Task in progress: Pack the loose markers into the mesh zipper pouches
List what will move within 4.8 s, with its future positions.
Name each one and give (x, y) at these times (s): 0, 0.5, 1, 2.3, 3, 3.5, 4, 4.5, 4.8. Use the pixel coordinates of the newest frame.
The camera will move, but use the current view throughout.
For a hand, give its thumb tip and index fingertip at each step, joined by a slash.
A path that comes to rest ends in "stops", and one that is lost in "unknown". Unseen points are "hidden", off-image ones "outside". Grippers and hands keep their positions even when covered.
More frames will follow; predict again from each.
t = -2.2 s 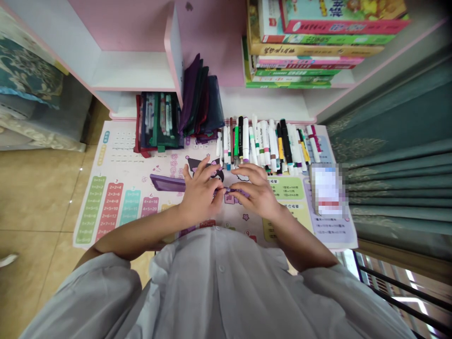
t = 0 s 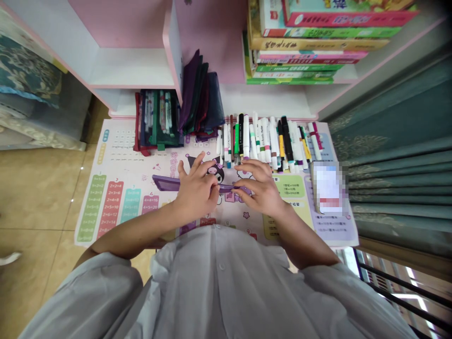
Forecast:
left hand: (214, 185)/(213, 191) (213, 185)/(212, 191) (211, 185)/(211, 190) (206, 183)/(207, 188) (202, 185)/(200, 192) (199, 187)/(196, 194) (195, 186)/(192, 193) stops
right hand: (233, 188)/(235, 188) (233, 188)/(236, 189) (235, 187)/(237, 188) (238, 186)/(240, 188) (238, 185)/(241, 188) (238, 186)/(241, 189) (240, 185)/(242, 188) (241, 185)/(244, 189) (241, 186)/(246, 189)

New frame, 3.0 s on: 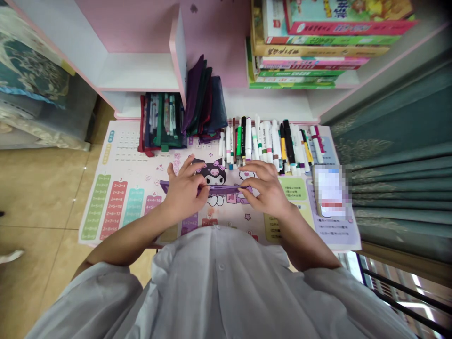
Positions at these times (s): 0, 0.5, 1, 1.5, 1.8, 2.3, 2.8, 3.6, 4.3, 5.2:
left hand: (205, 186)/(203, 193) (202, 188)/(199, 194) (198, 187)/(195, 194) (196, 186)/(193, 193) (195, 186)/(192, 192) (192, 184)/(189, 191) (189, 183)/(186, 189) (184, 181)/(180, 187) (178, 178)/(174, 185) (171, 177)/(169, 183)
right hand: (240, 187)/(243, 189) (241, 187)/(243, 190) (242, 187)/(244, 190) (243, 187)/(246, 191) (243, 187)/(248, 191) (245, 187)/(249, 192) (246, 187)/(250, 191) stops

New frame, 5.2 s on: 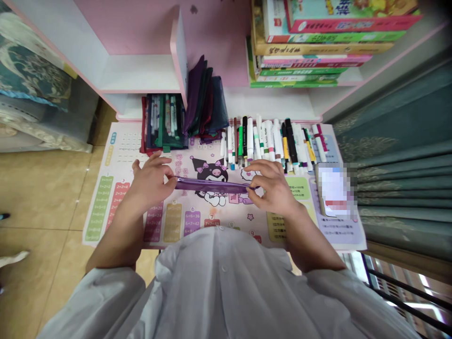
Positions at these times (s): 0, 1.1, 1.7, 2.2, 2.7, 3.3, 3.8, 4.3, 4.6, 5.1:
purple mesh zipper pouch: (210, 186) (211, 186) (210, 186) (205, 190) (193, 209) (215, 178) (211, 178) (212, 184) stops
thick white marker: (250, 137) (250, 137) (250, 137) (250, 137) (250, 137) (250, 137) (250, 135) (210, 171) (206, 171) (205, 177)
left hand: (173, 177)/(171, 184) (167, 175)/(166, 182) (167, 175)/(164, 181) (182, 184)/(179, 185) (198, 201)/(188, 208) (209, 170)/(205, 181) (204, 170)/(200, 182) (204, 173)/(204, 183) stops
right hand: (249, 186)/(255, 191) (249, 186)/(256, 191) (249, 186)/(255, 192) (244, 184)/(245, 186) (224, 177)/(223, 175) (243, 142)/(251, 145) (247, 148)/(249, 151) (213, 181)/(218, 187) (208, 177)/(213, 181) (239, 147)/(241, 151)

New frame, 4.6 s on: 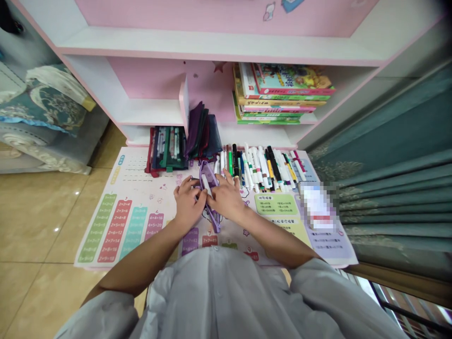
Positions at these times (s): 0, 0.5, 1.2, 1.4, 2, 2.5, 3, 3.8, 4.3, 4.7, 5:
black marker: (235, 159) (235, 159) (233, 161) (235, 160) (207, 189) stops
bright green marker: (230, 162) (230, 162) (230, 162) (230, 162) (230, 162) (230, 162) (227, 164) (216, 182) (208, 188) (206, 193) (206, 193)
right hand: (207, 193)/(211, 198) (233, 167)/(235, 171) (233, 172)/(238, 169) (234, 171)/(239, 170) (211, 200)/(215, 199) (216, 186)/(218, 190) (227, 174)/(232, 173) (220, 195)/(224, 201) (209, 199)/(212, 199) (230, 173)/(234, 178) (228, 176)/(234, 177)

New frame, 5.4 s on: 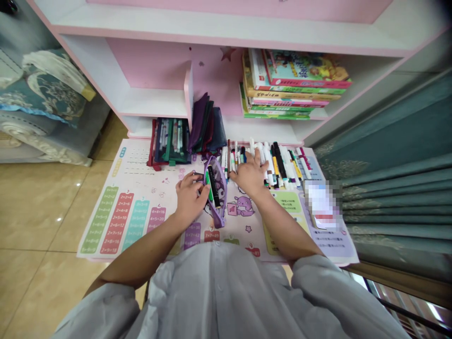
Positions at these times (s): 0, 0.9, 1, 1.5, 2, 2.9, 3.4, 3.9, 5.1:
white marker with black cap: (229, 160) (229, 160) (229, 160) (229, 160) (229, 160) (229, 161) (234, 160) (212, 183) (217, 183)
right hand: (233, 171)/(236, 172) (212, 189)/(216, 194) (216, 184)/(219, 189) (228, 172)/(232, 172) (229, 174)/(233, 170) (230, 177)/(235, 175) (234, 177)/(237, 179) (217, 198)/(218, 199) (234, 174)/(231, 174)

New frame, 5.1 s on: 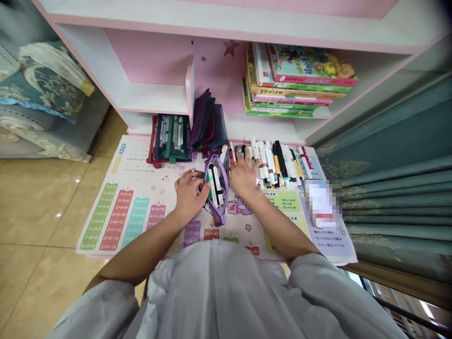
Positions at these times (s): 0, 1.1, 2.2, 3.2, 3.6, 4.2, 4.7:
thin brown pen: (230, 158) (227, 183) hidden hidden hidden hidden hidden
pink marker: (233, 158) (233, 158) (233, 158) (237, 160) (217, 180) (215, 184) (215, 184)
right hand: (235, 172)/(231, 172) (237, 206)/(241, 213) (234, 169)/(236, 169) (235, 175)/(237, 175) (221, 195)/(224, 199) (225, 180)/(227, 183) (234, 172)/(225, 164)

